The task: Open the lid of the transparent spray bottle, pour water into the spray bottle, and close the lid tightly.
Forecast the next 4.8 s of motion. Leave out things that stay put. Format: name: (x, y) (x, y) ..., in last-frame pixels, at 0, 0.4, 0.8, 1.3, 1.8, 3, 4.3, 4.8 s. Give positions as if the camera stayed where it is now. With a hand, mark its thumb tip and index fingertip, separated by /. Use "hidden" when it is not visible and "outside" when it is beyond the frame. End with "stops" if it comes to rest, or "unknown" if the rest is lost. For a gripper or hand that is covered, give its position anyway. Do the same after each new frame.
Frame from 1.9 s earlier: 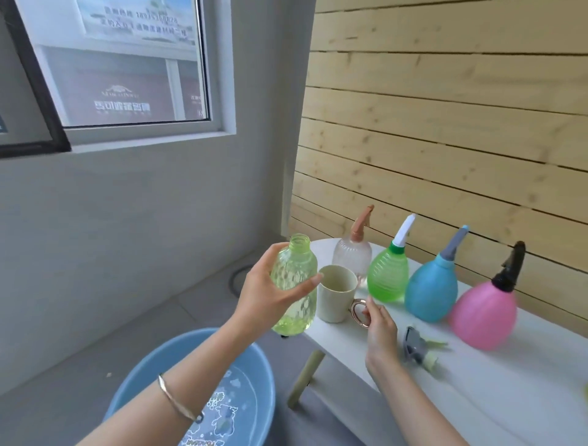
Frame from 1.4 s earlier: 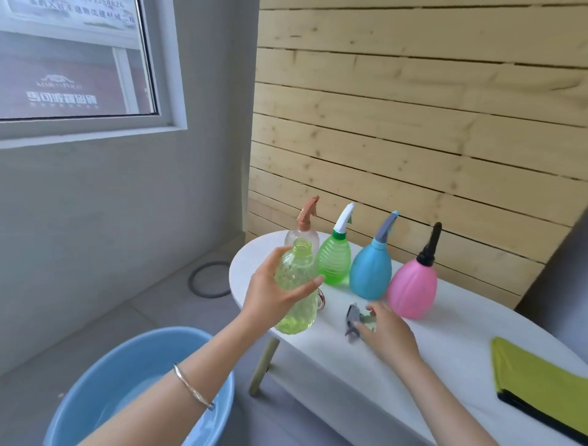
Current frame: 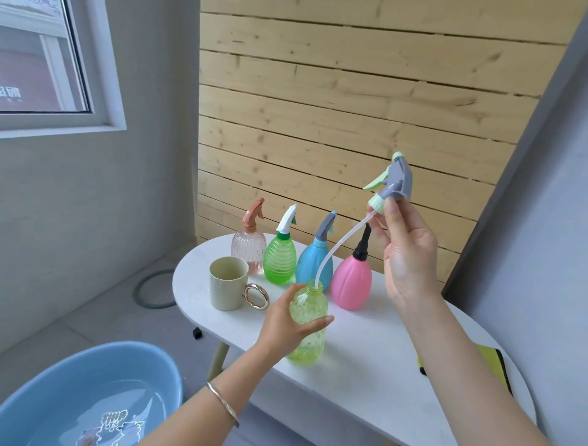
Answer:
translucent yellow-green bottle: (308, 326) (308, 324) (308, 324) (308, 326) (308, 327) (328, 330) (330, 331) (333, 332)
grey and mint spray head with tube: (394, 181) (321, 257) (322, 262) (322, 265) (323, 267) (345, 270) (350, 270) (350, 270)
left hand: (331, 317)/(306, 282) (330, 320)/(309, 290) (331, 318)/(311, 287) (330, 319)/(311, 292) (331, 319)/(312, 289) (352, 334)/(326, 294) (346, 337)/(326, 311) (352, 343)/(334, 296)
right hand: (390, 201)/(383, 192) (319, 276)/(312, 263) (312, 283)/(309, 270) (307, 286)/(308, 271) (303, 284)/(313, 275) (329, 290)/(335, 280) stops

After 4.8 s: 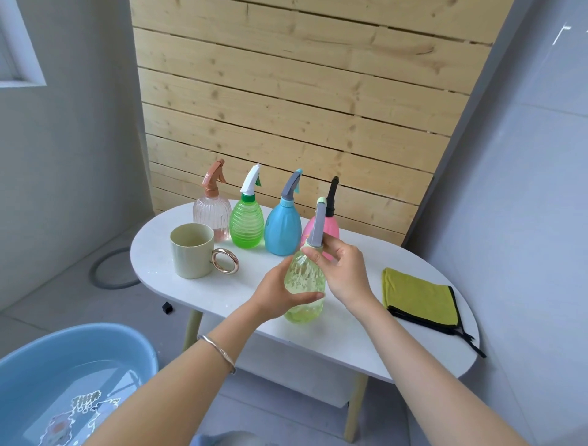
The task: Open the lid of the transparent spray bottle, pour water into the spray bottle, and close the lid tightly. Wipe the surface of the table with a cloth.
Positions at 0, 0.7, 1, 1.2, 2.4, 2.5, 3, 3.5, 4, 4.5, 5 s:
translucent yellow-green bottle: (305, 286) (366, 241) (363, 246) (358, 247) stops
grey and mint spray head with tube: (318, 223) (386, 181) (381, 198) (374, 198) stops
pale green mug with gold handle: (193, 250) (193, 250) (193, 250) (193, 250) (193, 250) (193, 250) (193, 250) (193, 250) (191, 253) (174, 239) (141, 248)
yellow-green cloth with black trim: (421, 300) (421, 300) (421, 300) (421, 300) (412, 305) (396, 309) (330, 307) (298, 279) (290, 286) (268, 269) (254, 274)
left hand: (323, 295)/(303, 254) (330, 215)/(313, 207) (332, 224)/(311, 212) (332, 229)/(314, 216) (341, 272)/(322, 256) (338, 278)/(321, 262) (319, 305)/(312, 281) (279, 277)/(275, 264) (228, 250)/(237, 251) (202, 252)/(214, 262) (167, 261)/(181, 271)
right hand: (301, 249)/(306, 233) (371, 198)/(372, 191) (367, 211)/(369, 206) (361, 212)/(363, 206) (384, 305)/(395, 285) (368, 311)/(379, 288) (338, 303)/(345, 283) (287, 285)/(300, 266) (267, 292)/(277, 267) (255, 261)/(261, 246) (237, 281)/(245, 259)

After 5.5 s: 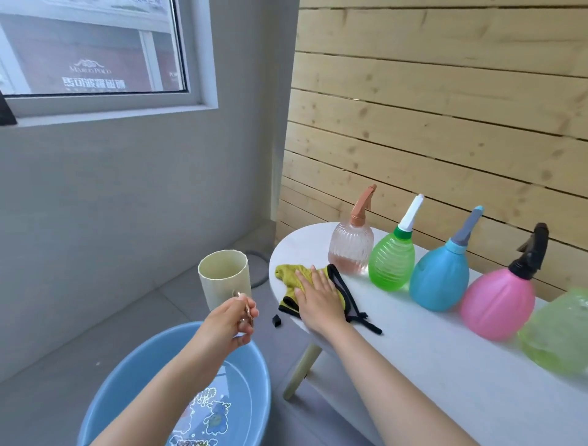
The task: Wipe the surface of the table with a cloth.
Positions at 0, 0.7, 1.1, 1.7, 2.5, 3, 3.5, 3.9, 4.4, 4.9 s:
pale green mug with gold handle: (225, 278) (242, 278) (283, 285) (307, 296) (306, 270) (312, 269) stops
yellow-green cloth with black trim: (311, 290) (335, 339) (466, 424) (468, 415) (393, 347) (408, 355) (347, 351) (280, 296) (294, 310) (444, 414)
left hand: (246, 296)/(255, 308) (263, 295)/(272, 308) (306, 310)/(315, 327) (332, 330)/(343, 352) (339, 291)/(344, 292) (393, 359)/(379, 370) (306, 373)/(324, 358) (254, 292)/(264, 285) (268, 323)/(280, 308) (439, 409)/(435, 370)
right hand: (298, 285)/(300, 265) (318, 350)/(320, 331) (470, 438)/(436, 366) (431, 395)/(450, 367) (375, 329)/(384, 311) (412, 357)/(411, 321) (329, 427)/(329, 374) (266, 353)/(268, 319) (300, 348)/(284, 328) (460, 420)/(435, 408)

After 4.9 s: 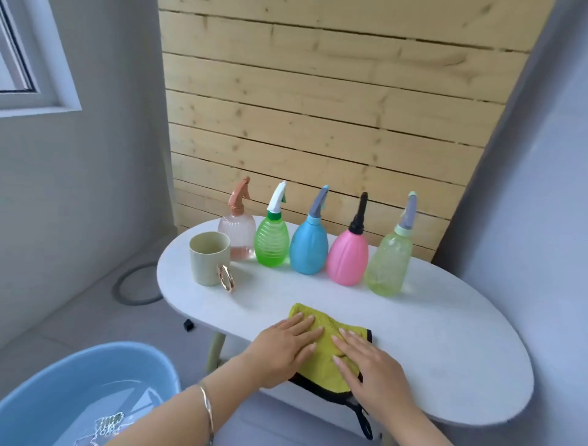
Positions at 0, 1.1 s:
yellow-green cloth with black trim: (327, 351) (469, 327)
left hand: (318, 346)/(324, 321) (481, 340)/(457, 312)
right hand: (335, 350)/(324, 350) (488, 329)/(483, 310)

